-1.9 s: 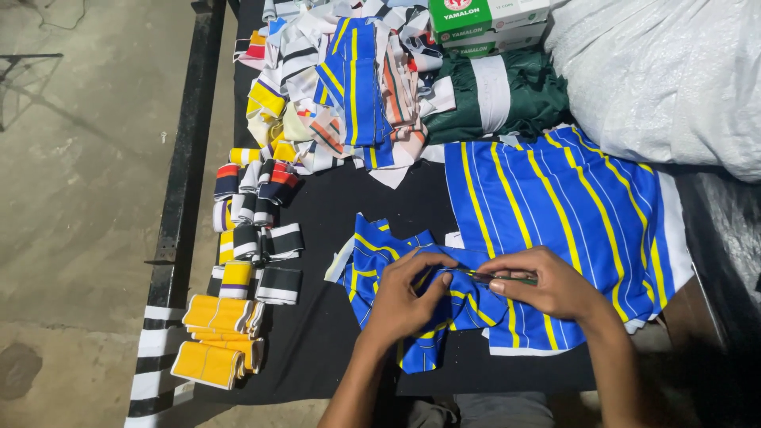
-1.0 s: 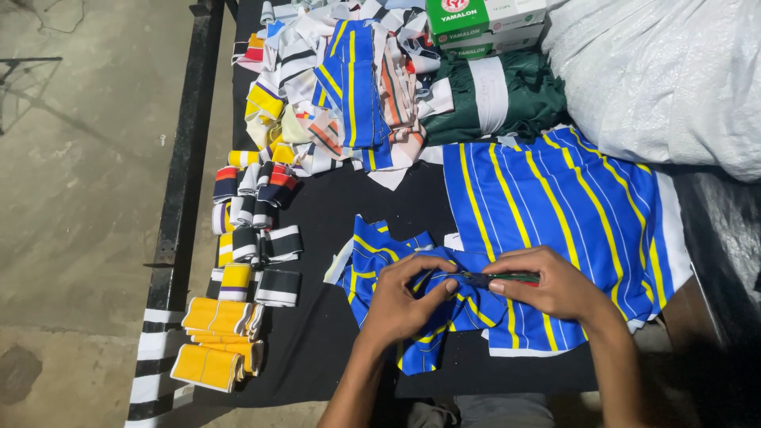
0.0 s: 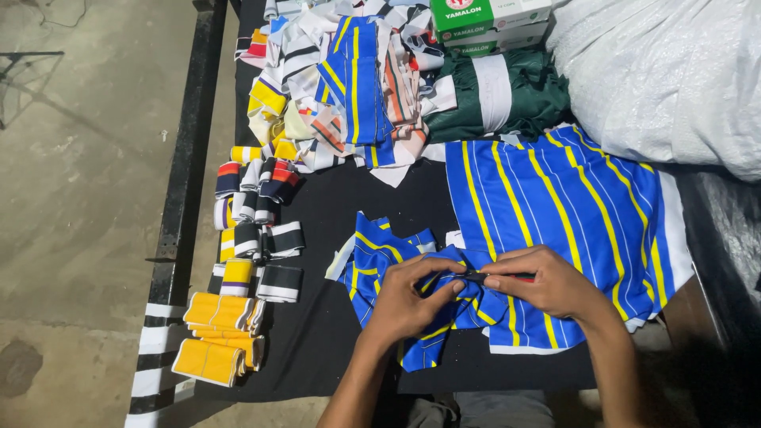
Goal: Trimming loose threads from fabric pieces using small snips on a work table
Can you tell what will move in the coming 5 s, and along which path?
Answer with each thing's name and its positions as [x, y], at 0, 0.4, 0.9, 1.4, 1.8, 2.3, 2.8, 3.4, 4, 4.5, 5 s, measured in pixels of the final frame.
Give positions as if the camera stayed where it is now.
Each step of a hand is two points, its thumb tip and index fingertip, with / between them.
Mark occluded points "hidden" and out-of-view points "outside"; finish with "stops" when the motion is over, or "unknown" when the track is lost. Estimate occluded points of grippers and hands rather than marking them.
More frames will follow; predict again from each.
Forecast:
left hand: [460, 284]/[465, 266] [459, 286]/[465, 267] [462, 288]/[468, 270] [459, 283]/[465, 264] [455, 283]/[458, 268] [455, 288]/[464, 271] [450, 287]/[458, 270] [451, 299]/[461, 278] [456, 303]/[473, 279] stops
right hand: [488, 280]/[468, 272] [488, 280]/[470, 274] [484, 281]/[466, 277] [492, 279]/[474, 273] [492, 281]/[472, 275] [489, 284]/[471, 279] [489, 284]/[472, 281] [489, 286]/[471, 281] [484, 291]/[465, 287] stops

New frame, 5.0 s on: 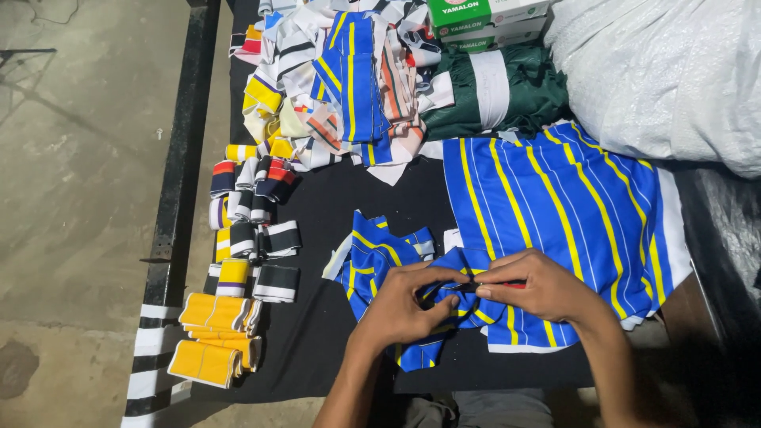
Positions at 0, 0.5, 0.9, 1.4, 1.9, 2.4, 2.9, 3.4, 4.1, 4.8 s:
small thread snips: [490, 285] [491, 285] [491, 285] [489, 284] [488, 284] [488, 284] [489, 283] [512, 256] [521, 255] [509, 247]
left hand: [455, 300]/[473, 276] [454, 300]/[472, 275] [455, 299]/[472, 274] [456, 299]/[473, 276] [457, 301]/[473, 276] [456, 301]/[473, 274] [453, 296]/[472, 268] [435, 287]/[447, 228] [433, 289]/[424, 282] [456, 295]/[465, 277]
right hand: [478, 291]/[460, 286] [480, 289]/[461, 284] [480, 289]/[460, 283] [477, 292]/[459, 288] [475, 289]/[457, 286] [477, 289]/[457, 287] [480, 286]/[459, 279] [497, 271]/[479, 254] [495, 274]/[490, 267] [488, 257]/[481, 251]

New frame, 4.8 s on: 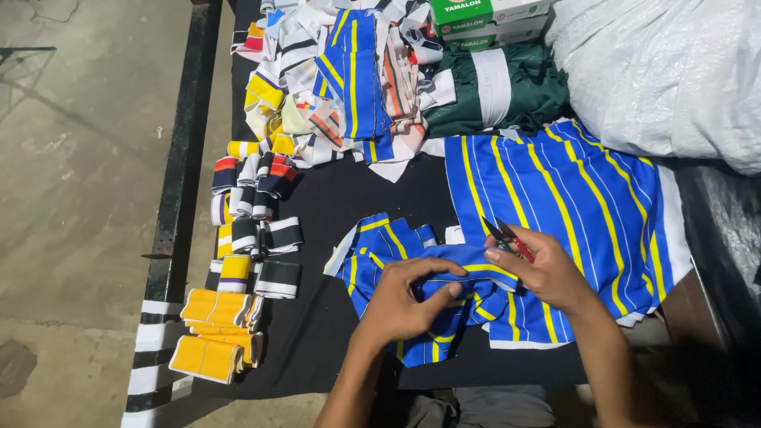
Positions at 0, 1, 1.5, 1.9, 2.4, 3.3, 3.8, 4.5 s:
small thread snips: [510, 241] [497, 274] stops
left hand: [458, 289]/[466, 271] [455, 275]/[457, 254] [457, 274]/[461, 253] [458, 276]/[463, 254] [458, 273]/[462, 253] [462, 277]/[467, 256] [464, 277]/[468, 255] [459, 275]/[463, 248]
right hand: [489, 252]/[482, 246] [490, 275]/[471, 278] [487, 275]/[470, 274] [485, 274]/[469, 273] [485, 270]/[466, 259] stops

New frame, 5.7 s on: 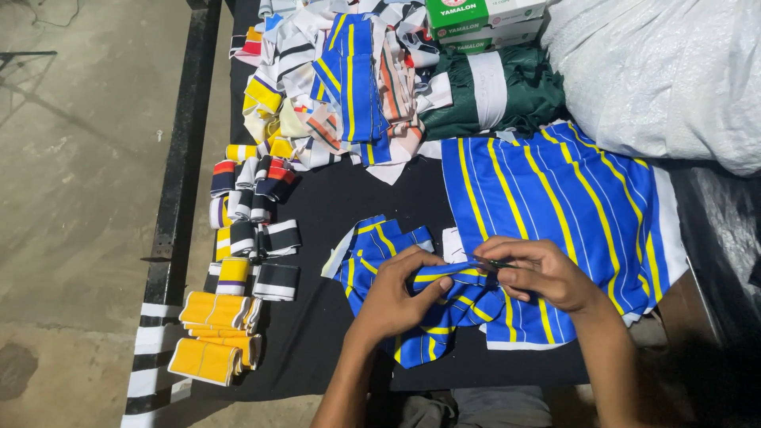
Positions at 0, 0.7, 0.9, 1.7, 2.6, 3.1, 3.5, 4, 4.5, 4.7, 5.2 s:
small thread snips: [499, 265] [493, 260] [505, 256] [493, 275] [493, 274] [490, 273] stops
left hand: [448, 284]/[447, 270] [438, 280]/[458, 278] [452, 281]/[453, 265] [446, 277]/[449, 259] [449, 278]/[452, 259] [450, 279]/[456, 260] [451, 280]/[457, 261] stops
right hand: [504, 273]/[481, 267] [496, 267]/[475, 256] [499, 264]/[479, 249] [496, 282]/[475, 268] [495, 279]/[475, 267] [492, 278]/[472, 267] [493, 279]/[473, 268] [489, 280]/[470, 269] [486, 282]/[465, 271] stops

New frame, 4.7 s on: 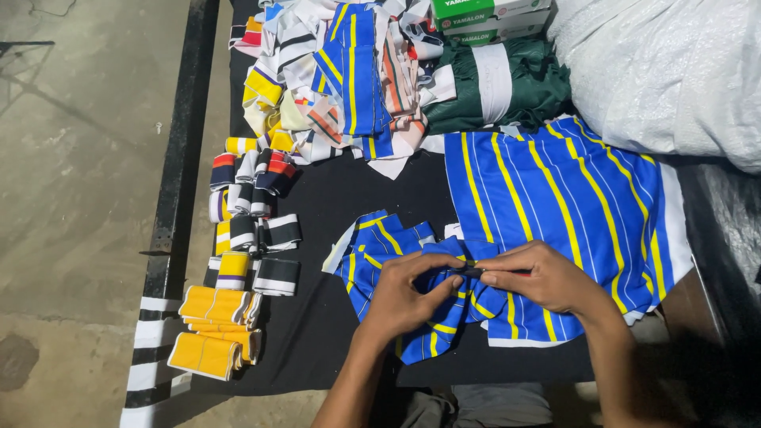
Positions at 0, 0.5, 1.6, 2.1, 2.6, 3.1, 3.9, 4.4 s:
left hand: [456, 278]/[464, 259] [457, 279]/[464, 260] [455, 289]/[470, 267] stops

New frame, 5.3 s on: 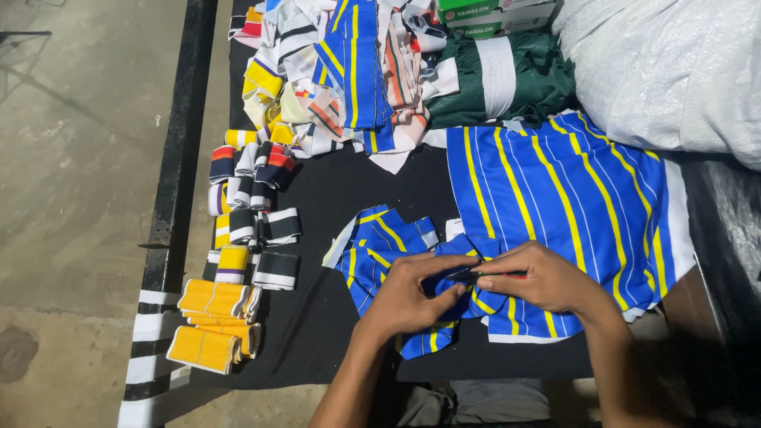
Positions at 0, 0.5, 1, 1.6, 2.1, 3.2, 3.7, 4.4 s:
small thread snips: [489, 276] [490, 275] [490, 277] [488, 277] [513, 250] [512, 260] [511, 240] [498, 264]
left hand: [461, 288]/[480, 257] [460, 288]/[479, 257] [461, 289]/[481, 256] [461, 289]/[481, 256] [440, 272]/[462, 248] [436, 268]/[405, 281] [430, 271]/[457, 258] [446, 267]/[452, 249]
right hand: [490, 283]/[469, 272] [492, 279]/[472, 271] [491, 282]/[471, 271] [488, 283]/[469, 271] [514, 253]/[492, 245] [528, 260]/[493, 268] [525, 244]/[496, 249] [492, 274]/[473, 261]

